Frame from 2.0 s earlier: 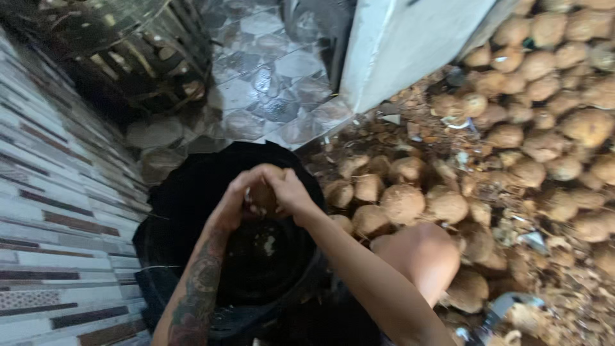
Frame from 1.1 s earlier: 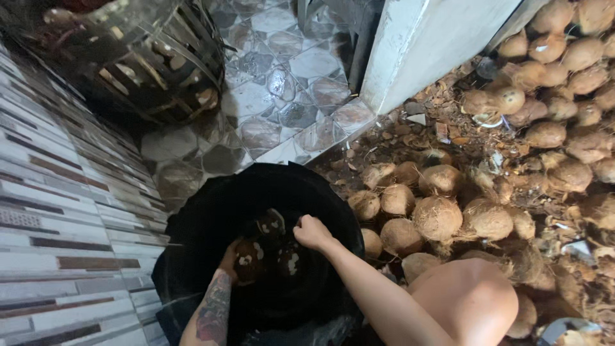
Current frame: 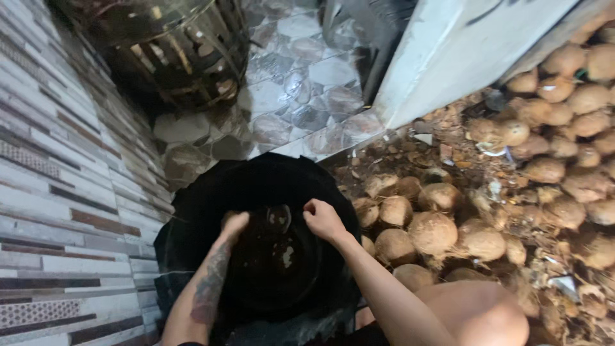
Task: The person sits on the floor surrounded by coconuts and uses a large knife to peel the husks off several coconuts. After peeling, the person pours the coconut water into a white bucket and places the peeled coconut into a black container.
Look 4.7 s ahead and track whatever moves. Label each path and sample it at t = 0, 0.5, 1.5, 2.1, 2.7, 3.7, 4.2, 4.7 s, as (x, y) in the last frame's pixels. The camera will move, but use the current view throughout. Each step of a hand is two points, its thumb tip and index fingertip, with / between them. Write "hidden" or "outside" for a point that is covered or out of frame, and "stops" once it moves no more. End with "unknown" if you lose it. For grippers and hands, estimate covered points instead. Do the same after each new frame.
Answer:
brown coconut: hidden hidden outside outside outside outside outside (468, 345)
left hand: (254, 217)/(251, 218) (346, 117)/(336, 133) (469, 326)/(460, 319) outside/(519, 337) outside outside (480, 323)/(491, 330) (479, 316)/(470, 325)
right hand: (305, 217)/(304, 214) (515, 218)/(507, 194) outside outside outside outside outside outside

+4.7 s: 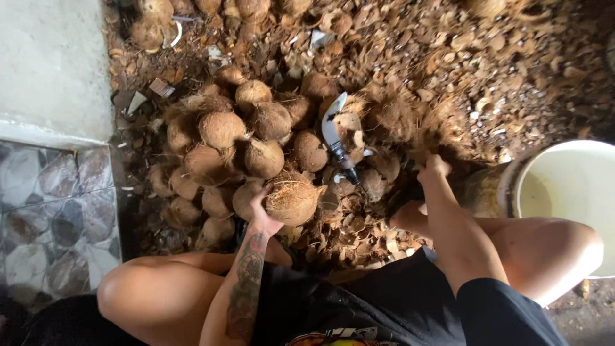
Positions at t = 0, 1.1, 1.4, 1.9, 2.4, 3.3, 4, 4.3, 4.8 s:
brown coconut: (291, 199) (288, 191) (282, 195) (286, 193) (291, 199) (290, 197) (286, 200) (283, 215) (284, 200)
large curved knife: (333, 136) (343, 204) (410, 299) (370, 262) (364, 269) (330, 230) (376, 233) (334, 250) (327, 244)
left hand: (267, 183)/(282, 184) (268, 176)/(286, 174) (263, 187)/(282, 179) (268, 180)/(273, 175) (277, 184)/(279, 179) (262, 191)/(274, 189) (259, 188)/(275, 191) (270, 200)/(273, 208) (254, 186)/(273, 178)
right hand: (427, 155)/(434, 165) (334, 252)/(343, 259) (334, 292)/(339, 295) (324, 275)/(326, 283) (330, 285)/(334, 291) (337, 270)/(341, 274) (341, 283)/(346, 293) (335, 271)/(345, 294) (337, 277)/(344, 294)

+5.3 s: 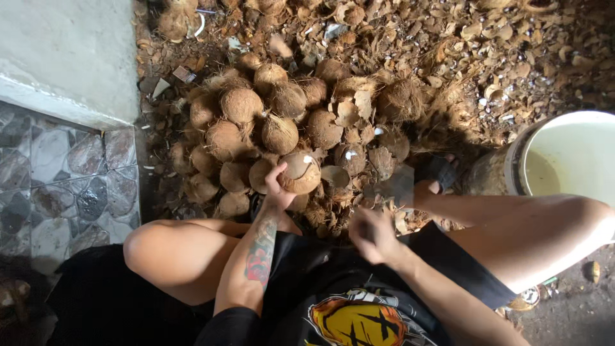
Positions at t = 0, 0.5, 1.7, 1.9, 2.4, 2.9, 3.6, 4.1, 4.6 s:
brown coconut: (299, 172) (304, 165) (301, 172) (303, 169) (298, 166) (313, 170) (303, 163) (302, 177) (296, 176)
large curved knife: (386, 200) (329, 196) (332, 191) (333, 196) (331, 198) (347, 198) (371, 189) (354, 199) (332, 199)
left hand: (303, 184)/(287, 168) (289, 158)/(300, 155) (292, 155)/(290, 157) (286, 156)/(299, 152) (285, 156)/(292, 157) (311, 163)/(313, 150) (286, 157)/(297, 162) (277, 163)/(298, 164) (280, 164)/(295, 168)
right hand: (353, 236)/(356, 246) (336, 242)/(341, 252) (335, 232)/(343, 242) (337, 243)/(338, 245) (341, 235)/(341, 234) (341, 243)/(346, 253) (352, 236)/(355, 236) (356, 236)/(363, 252) (346, 235)/(350, 243)

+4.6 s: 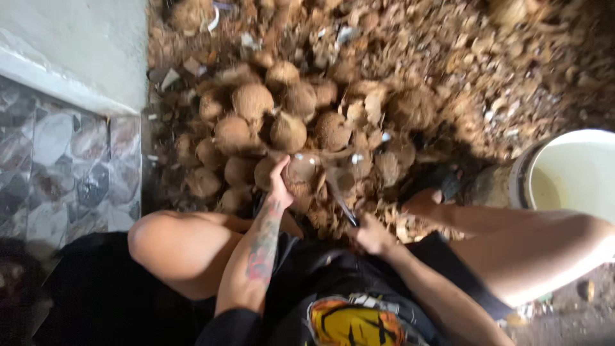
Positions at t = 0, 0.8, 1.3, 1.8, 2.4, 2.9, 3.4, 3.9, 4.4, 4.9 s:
large curved knife: (339, 199) (348, 209) (395, 203) (352, 207) (362, 209) (339, 194) (479, 274) (402, 169) (343, 197) (393, 204)
left hand: (289, 161)/(303, 166) (301, 159)/(302, 161) (294, 167)/(314, 167) (295, 162)/(316, 159) (281, 159)/(303, 154) (291, 156)/(297, 156) (303, 161)/(310, 164) (293, 159)/(309, 159) (301, 159)/(317, 159) (301, 160)/(312, 163)
right hand: (352, 235)/(355, 243) (347, 235)/(355, 253) (370, 242)/(365, 238) (351, 256)/(361, 272) (356, 234)/(364, 256) (350, 236)/(353, 238) (362, 234)/(365, 235) (373, 226)/(376, 229) (357, 244)/(365, 246) (374, 262)/(374, 270)

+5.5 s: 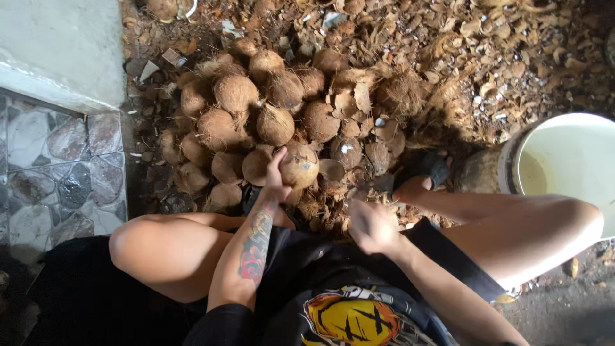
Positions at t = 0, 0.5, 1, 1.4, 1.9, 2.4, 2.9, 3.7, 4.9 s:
large curved knife: (370, 194) (459, 279) (446, 216) (342, 171) (337, 185) (352, 212) (340, 193) (332, 187) (351, 180)
left hand: (285, 152)/(296, 159) (282, 158)/(295, 164) (285, 154)/(292, 163) (276, 151)/(294, 155) (284, 167)/(289, 154) (263, 153)/(287, 151) (279, 148)/(294, 157) (303, 153)/(286, 145) (274, 151)/(290, 148)
right hand: (356, 234)/(355, 225) (358, 234)/(365, 234) (357, 236)/(360, 240) (349, 226)/(351, 228) (345, 230)/(350, 242) (345, 229)/(349, 248) (351, 237)/(355, 237) (332, 228)/(343, 242) (351, 222)/(355, 238)

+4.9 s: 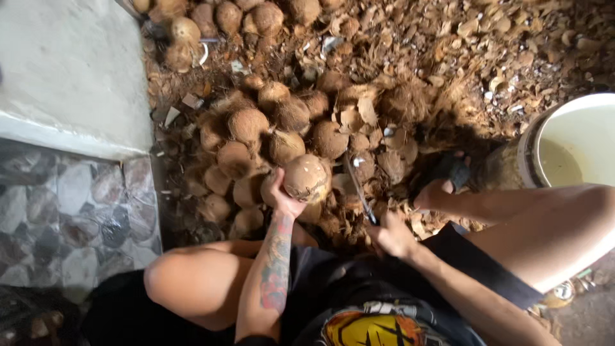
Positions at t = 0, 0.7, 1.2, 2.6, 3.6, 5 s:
large curved knife: (360, 190) (338, 203) (349, 227) (361, 237) (375, 205) (365, 197)
left hand: (285, 170)/(301, 165) (310, 167)/(312, 159) (301, 166)/(317, 165) (286, 174)/(299, 172) (314, 186)/(295, 160) (292, 172)/(304, 179)
right hand: (365, 233)/(370, 248) (352, 251)/(362, 252) (358, 277)/(362, 281) (357, 243)/(357, 249) (383, 280)/(402, 281) (362, 224)/(366, 227)

